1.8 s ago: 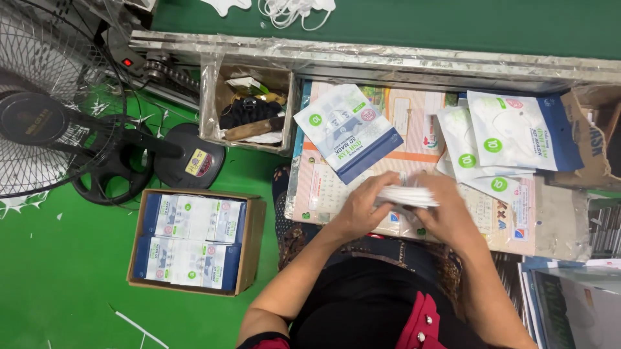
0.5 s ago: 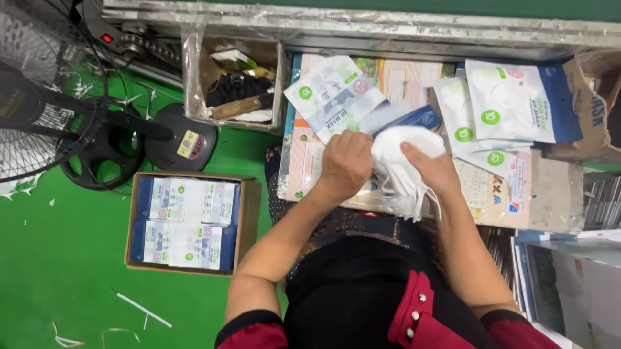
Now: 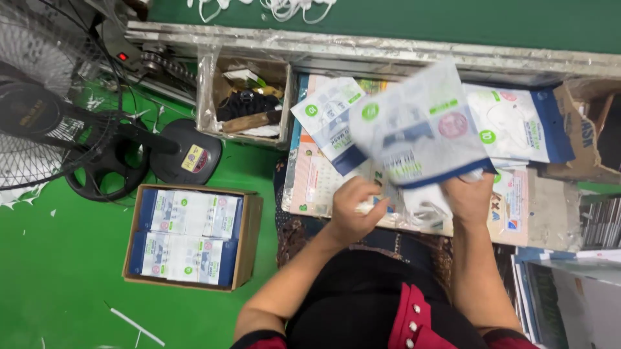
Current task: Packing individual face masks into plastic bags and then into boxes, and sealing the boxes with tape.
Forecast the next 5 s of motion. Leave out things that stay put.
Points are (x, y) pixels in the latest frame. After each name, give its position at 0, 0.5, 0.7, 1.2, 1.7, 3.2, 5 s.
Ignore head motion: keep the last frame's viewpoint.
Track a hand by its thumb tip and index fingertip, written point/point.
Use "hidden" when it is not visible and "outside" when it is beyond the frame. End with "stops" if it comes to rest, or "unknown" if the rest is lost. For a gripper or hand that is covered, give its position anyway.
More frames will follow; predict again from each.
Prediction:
stack of white face masks: (425, 194) (402, 170) hidden hidden hidden hidden hidden
white and blue mask bag: (419, 128) (398, 158) (405, 162) (441, 169) (427, 223) hidden hidden
pile of filled mask bags: (514, 128) (514, 128) (514, 128) (514, 128) (514, 128) (468, 173) outside
left hand: (385, 202)/(379, 194) (401, 195)/(399, 174) (401, 192)/(402, 173) (430, 222)/(432, 203) (393, 220)/(402, 213) (437, 175)/(432, 152) (557, 267)/(601, 211)
right hand: (436, 163)/(442, 150) (413, 187)/(411, 174) (410, 197)/(409, 187) (440, 192)/(439, 177) (468, 218)/(489, 206) (492, 196)/(494, 169) outside

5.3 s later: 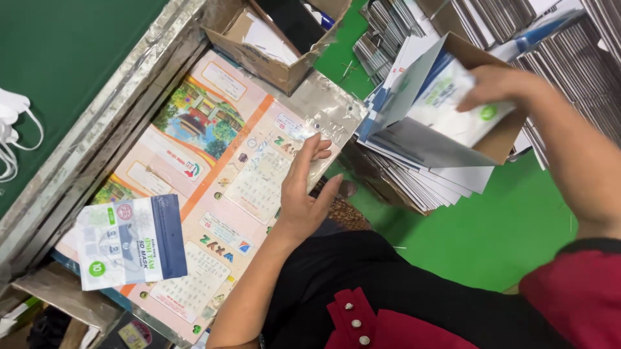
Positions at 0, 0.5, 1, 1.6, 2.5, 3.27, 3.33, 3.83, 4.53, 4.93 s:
pile of filled mask bags: (458, 102) (425, 114) (195, 229) (205, 229) hidden hidden hidden hidden hidden hidden
white printed cardboard box: (454, 105) (429, 116) (221, 236) (210, 194) (201, 210) (241, 180) (234, 183) (238, 185) (208, 259) (208, 259)
red tape dispenser: hidden hidden hidden (340, 189) (340, 189) (487, 103) (476, 106) (328, 129) (165, 279) (152, 271)
left hand: (339, 177)/(313, 133) (340, 169)/(323, 135) (171, 248)/(98, 184) (182, 211)/(183, 204) (159, 261)/(107, 237) (203, 181)/(182, 157) (201, 184)/(175, 160) (207, 183)/(165, 181) (128, 197)/(169, 191) (158, 162)/(170, 158)
right hand: (463, 111)/(466, 93) (484, 75)/(495, 74) unknown

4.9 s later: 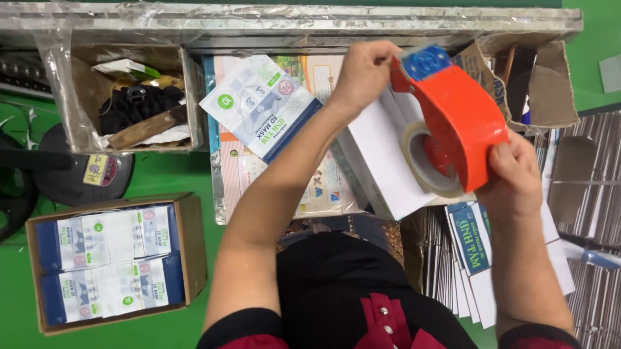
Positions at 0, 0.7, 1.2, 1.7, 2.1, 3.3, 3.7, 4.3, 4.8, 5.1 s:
white printed cardboard box: (393, 150) (403, 143) (417, 114) (450, 113) (478, 97) hidden hidden hidden hidden hidden
red tape dispenser: (451, 121) (459, 149) (496, 274) (481, 234) (586, 251) (538, 271) stops
white printed cardboard box: hidden hidden hidden hidden hidden hidden hidden (516, 197) (486, 113) (483, 122)
left hand: (404, 55)/(410, 63) (407, 82)/(380, 84) (395, 62)/(359, 71) (467, 172)/(469, 136) (394, 89)/(387, 49) outside unknown
right hand: (515, 149)/(481, 131) (491, 141)/(464, 138) (531, 289)/(504, 273) (488, 246)/(489, 239) (542, 264)/(561, 276) unknown

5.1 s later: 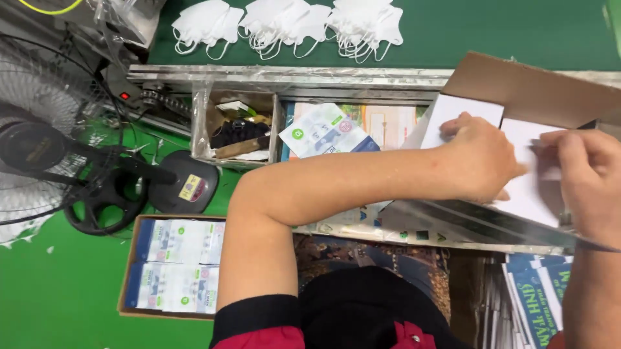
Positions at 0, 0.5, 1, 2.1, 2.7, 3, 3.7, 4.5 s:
red tape dispenser: (594, 348) (594, 348) (594, 348) outside (527, 190) (524, 186) (531, 181) (523, 187)
white printed cardboard box: (505, 155) (485, 189) (520, 190) (489, 198) (440, 216) stops
left hand: (500, 192)/(508, 156) (478, 189)/(442, 174) (491, 199)/(505, 136) (468, 169)/(491, 104) (447, 89)/(461, 134) (462, 112)/(461, 126) (462, 120)/(474, 132) (460, 130)/(466, 135)
right hand: (558, 149)/(548, 151) (560, 158)/(559, 154) (535, 212)/(591, 200) outside (608, 222)/(565, 204) (611, 214)/(563, 200) (619, 212)/(567, 200) (606, 208)/(558, 201)

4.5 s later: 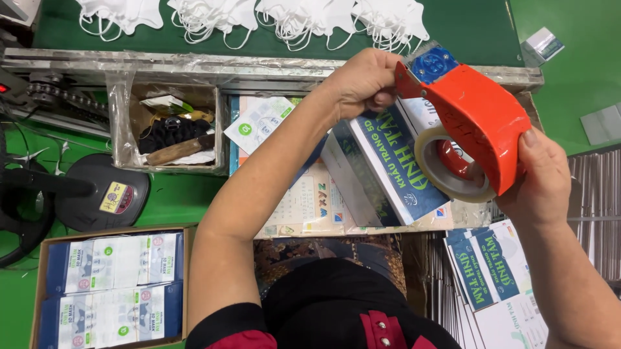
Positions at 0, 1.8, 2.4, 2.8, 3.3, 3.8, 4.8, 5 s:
red tape dispenser: (464, 126) hidden (488, 244) (474, 223) (460, 203) stops
white printed cardboard box: (388, 165) (420, 147) (458, 126) (475, 138) (510, 254) (528, 317) (512, 300) (512, 300)
stack of white face masks: (390, 19) (390, 19) (390, 19) (390, 19) (390, 19) (412, 10) (402, 172) (384, 197)
left hand: (406, 78)/(412, 81) (398, 87)/(385, 82) (443, 164)/(439, 123) (358, 113)/(344, 131) (484, 189)/(494, 164) (401, 62)/outside (363, 216)/(379, 180) (344, 197)/(365, 160)

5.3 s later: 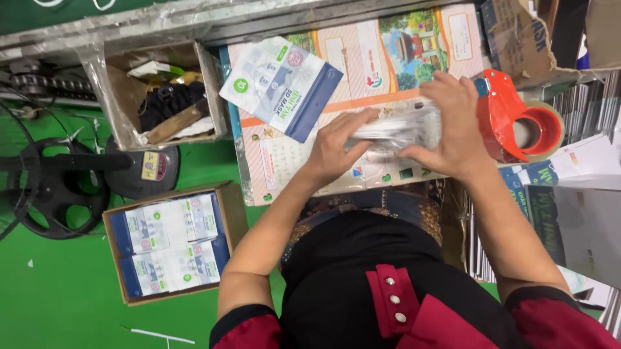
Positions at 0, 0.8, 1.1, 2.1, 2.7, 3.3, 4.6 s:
stack of white face masks: (396, 131) (394, 164) (430, 117) (389, 155) (393, 113) hidden hidden
white and blue mask bag: (281, 88) (281, 88) (284, 73) (375, 89) (398, 92) (432, 145) (416, 60)
left hand: (370, 141)/(374, 110) (344, 129)/(346, 122) (309, 115)/(309, 106) (370, 144)/(353, 129) (396, 137)/(386, 115) (416, 160)/(402, 136) (310, 139)/(302, 114)
right hand: (394, 152)/(419, 91) (407, 160)/(393, 141) (438, 122)/(440, 105) (412, 112)/(424, 92) (410, 134)/(412, 124) (438, 161)/(439, 147) outside

